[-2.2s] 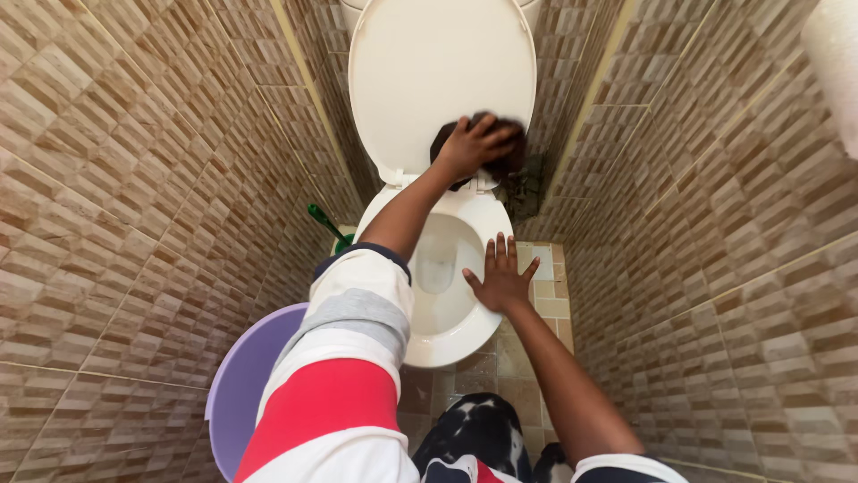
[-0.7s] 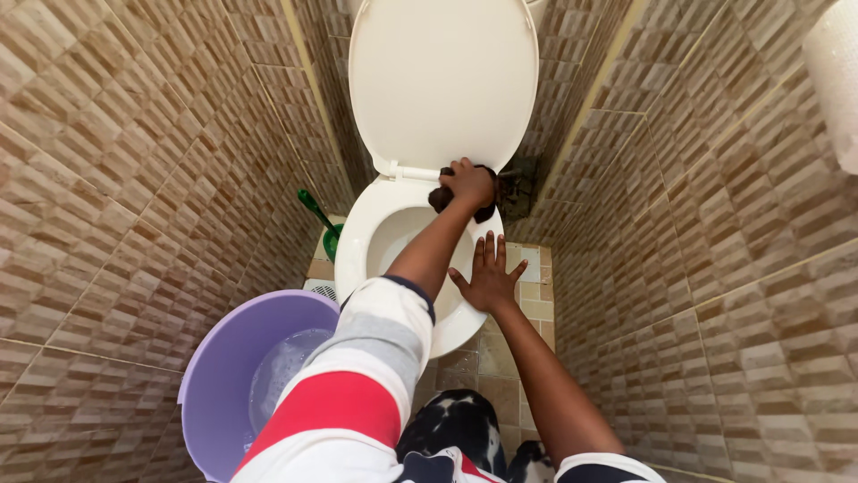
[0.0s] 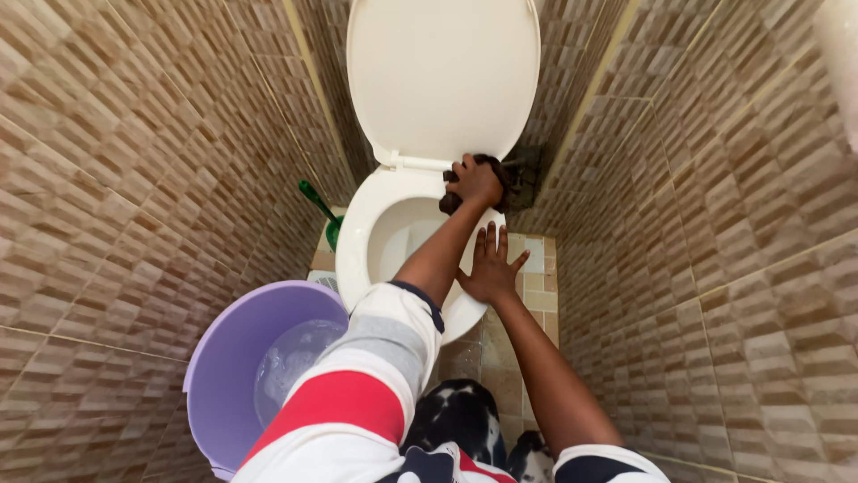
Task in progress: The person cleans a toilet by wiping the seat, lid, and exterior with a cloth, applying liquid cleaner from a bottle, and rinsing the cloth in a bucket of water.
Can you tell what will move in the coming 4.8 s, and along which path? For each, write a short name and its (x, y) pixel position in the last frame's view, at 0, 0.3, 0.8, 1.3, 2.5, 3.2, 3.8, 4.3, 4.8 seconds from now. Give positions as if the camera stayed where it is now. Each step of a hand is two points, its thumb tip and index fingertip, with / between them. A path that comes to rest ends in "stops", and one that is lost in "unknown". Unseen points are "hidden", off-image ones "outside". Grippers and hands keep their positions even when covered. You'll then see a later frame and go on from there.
dark brown cloth: (479, 184) (478, 192) (428, 179) (408, 180) (368, 39) (393, 148) (455, 229) (434, 265) (429, 249)
left hand: (497, 189)/(487, 182) (474, 194)/(476, 181) (453, 172)/(445, 158) (397, 172)/(391, 150) (361, 20)/outside (382, 153)/(377, 134) (434, 202)/(444, 207) (417, 237)/(432, 245) (415, 220)/(414, 193)
right hand: (453, 268)/(485, 229) (449, 265)/(486, 229) (449, 267)/(487, 231) (449, 265)/(487, 230) (448, 267)/(486, 233) (445, 261)/(486, 237) (480, 215)/(429, 216) (443, 259)/(422, 253) (448, 258)/(416, 255)

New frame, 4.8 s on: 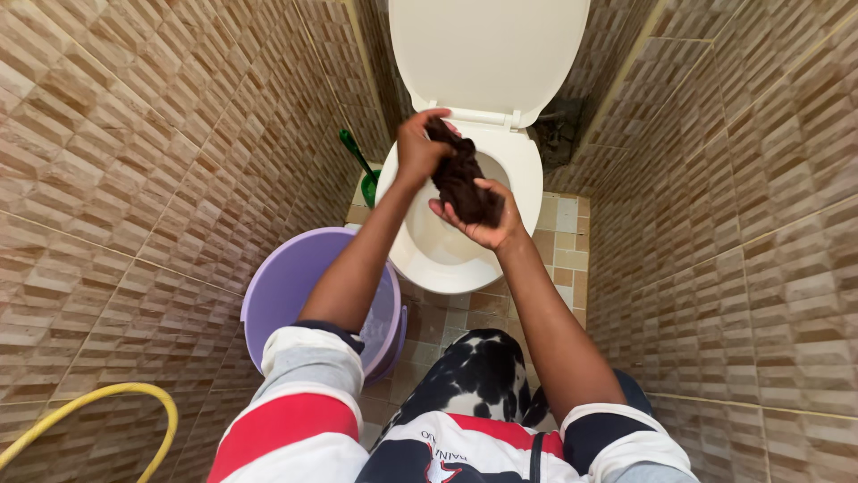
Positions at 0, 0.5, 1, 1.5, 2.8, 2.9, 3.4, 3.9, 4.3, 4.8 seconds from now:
dark brown cloth: (461, 177) (483, 181) (458, 182) (465, 178) (464, 172) (467, 171) (472, 157) (473, 146) (483, 119) (446, 138)
left hand: (449, 149)/(450, 122) (463, 210)/(466, 185) (442, 166)/(478, 118) (487, 168)/(497, 145) (464, 163)/(449, 147) (462, 171)/(452, 143) (441, 146)/(452, 129) (435, 126)/(428, 116) (402, 95)/(417, 86) (401, 26)/(392, 33)
right hand: (480, 184)/(448, 183) (476, 188)/(470, 182) (448, 192)/(442, 196) (444, 185)/(454, 176) (489, 162)/(476, 164) (497, 159)/(484, 162) (523, 141)/(513, 145) (522, 131)/(523, 135) (538, 110)/(544, 93) (518, 144)/(529, 91)

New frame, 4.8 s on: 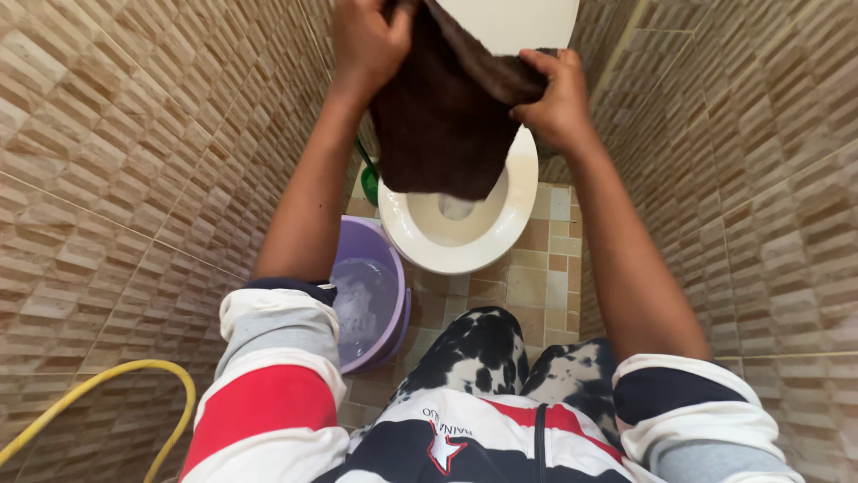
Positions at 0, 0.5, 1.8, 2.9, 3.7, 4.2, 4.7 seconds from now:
dark brown cloth: (446, 107) (460, 116) (480, 119) (495, 135) (511, 161) (452, 146) (485, 158)
left hand: outside/(392, 4) (393, 48)/(396, 39) (422, 76)/(441, 50) (453, 80)/(444, 76) (453, 138)/(460, 139) (467, 126)/(480, 110) (450, 137)/(475, 130)
right hand: (516, 111)/(527, 57) (538, 75)/(516, 83) (515, 69)/(495, 59) (537, 90)/(520, 79) (529, 74)/(526, 74) (482, 109)/(475, 104) (526, 120)/(508, 120)

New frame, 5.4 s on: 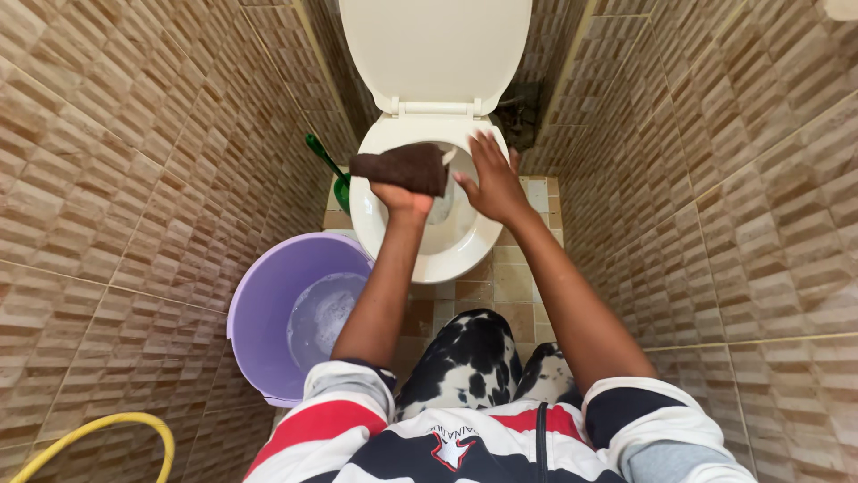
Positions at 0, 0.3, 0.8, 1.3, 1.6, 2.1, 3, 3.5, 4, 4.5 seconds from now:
dark brown cloth: (404, 169) (363, 81) outside outside outside outside (454, 91) (493, 139) (504, 182) (503, 199)
left hand: (367, 153)/(400, 157) (344, 85)/(371, 83) outside (491, 21)/outside outside outside (441, 110)/(464, 84) (488, 165)/(499, 143) (493, 203)/(509, 180) (490, 214)/(509, 194)
right hand: (454, 182)/(473, 141) (464, 224)/(495, 186) (464, 216)/(490, 183) (466, 217)/(491, 186) (467, 213)/(492, 183) (466, 213)/(491, 183) (466, 217)/(492, 186) (477, 212)/(504, 185) (548, 193)/(525, 189) (561, 191)/(531, 197)

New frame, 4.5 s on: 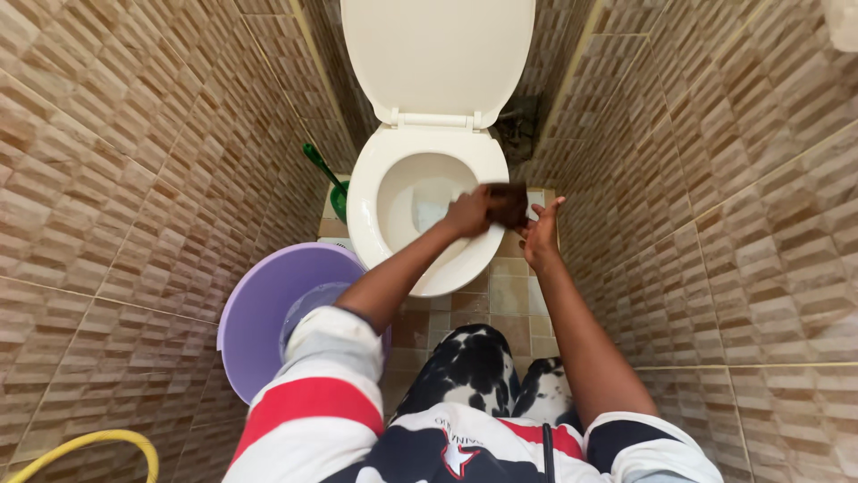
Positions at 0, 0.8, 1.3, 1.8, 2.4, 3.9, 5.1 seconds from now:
dark brown cloth: (503, 205) (500, 216) (474, 266) (473, 138) (371, 150) (368, 183) (369, 203)
left hand: (488, 220)/(508, 201) (492, 232)/(516, 221) (454, 276)/(486, 274) (462, 153)/(478, 136) (373, 152)/(373, 152) (353, 197)/(371, 178) (354, 221)/(368, 200)
right hand: (562, 200)/(531, 203) (550, 189)/(538, 191) (555, 199)/(528, 201) (477, 231)/(511, 191) (473, 251)/(496, 218) (472, 248)/(496, 227) (472, 252)/(495, 225)

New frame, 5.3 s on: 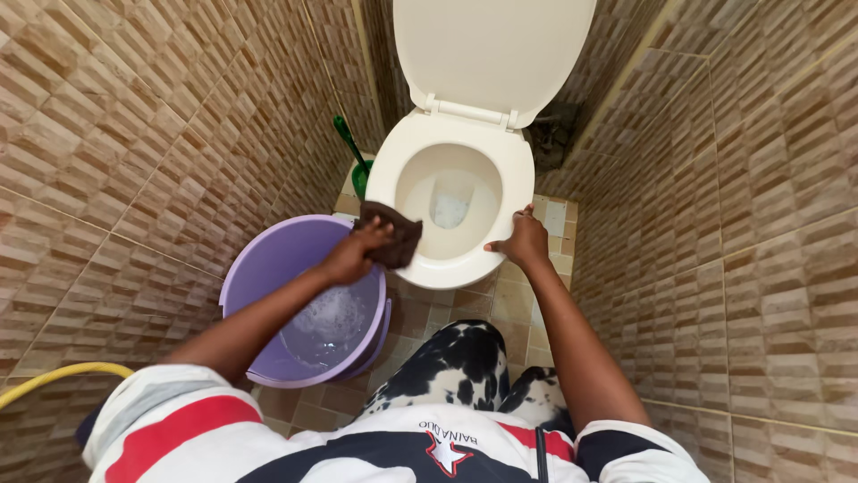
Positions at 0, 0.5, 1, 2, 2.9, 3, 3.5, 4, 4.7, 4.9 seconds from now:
dark brown cloth: (389, 235) (502, 253) (529, 188) (412, 259) (416, 144) (430, 84) outside outside outside outside
white toilet seat: (449, 199) (449, 199) (449, 199) (449, 199) (478, 142) (500, 105) (492, 10) (511, 3) stops
left hand: (365, 259)/(393, 234) (497, 275)/(522, 248) (533, 213)/(555, 196) (386, 274)/(429, 254) (409, 146)/(419, 139) (410, 86)/(427, 69) outside outside outside outside
right hand: (484, 247)/(512, 228) (566, 193)/(543, 193) (595, 204)/(587, 201) (513, 221)/(534, 208) (511, 230)/(539, 220) (498, 242)/(534, 218) (494, 274)/(526, 214) (507, 276)/(523, 243) (501, 273)/(523, 229) (499, 274)/(522, 229)

